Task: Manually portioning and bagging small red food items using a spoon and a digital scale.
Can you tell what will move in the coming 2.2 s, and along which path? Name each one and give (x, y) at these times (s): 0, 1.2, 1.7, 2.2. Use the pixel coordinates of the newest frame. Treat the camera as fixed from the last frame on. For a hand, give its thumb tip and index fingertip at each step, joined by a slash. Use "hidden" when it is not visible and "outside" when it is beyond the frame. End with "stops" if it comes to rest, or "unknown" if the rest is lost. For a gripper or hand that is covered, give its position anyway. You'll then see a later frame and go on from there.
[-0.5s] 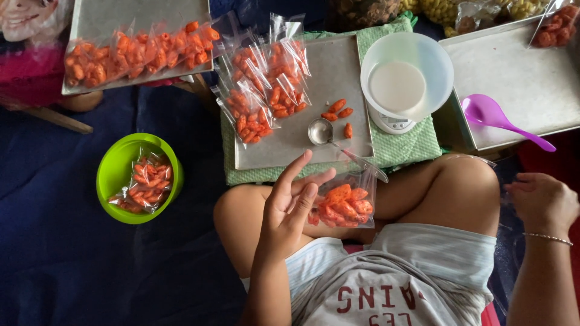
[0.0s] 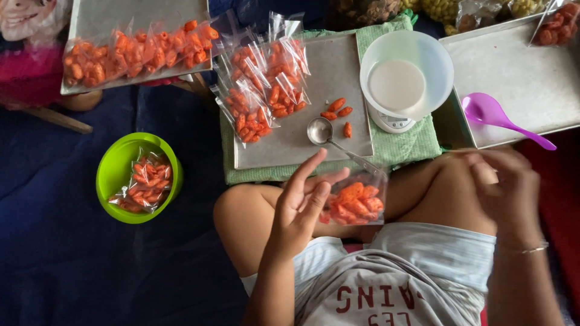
small clear plastic bag of red snacks: (353, 201) (374, 211) (385, 241) (388, 244)
left hand: (328, 191)/(323, 154) (343, 200)/(348, 184) (345, 248)/(361, 242) (348, 252)/(351, 256)
right hand: (470, 162)/(465, 151) (399, 186)/(387, 174) (417, 223)/(409, 223) (415, 249)/(407, 221)

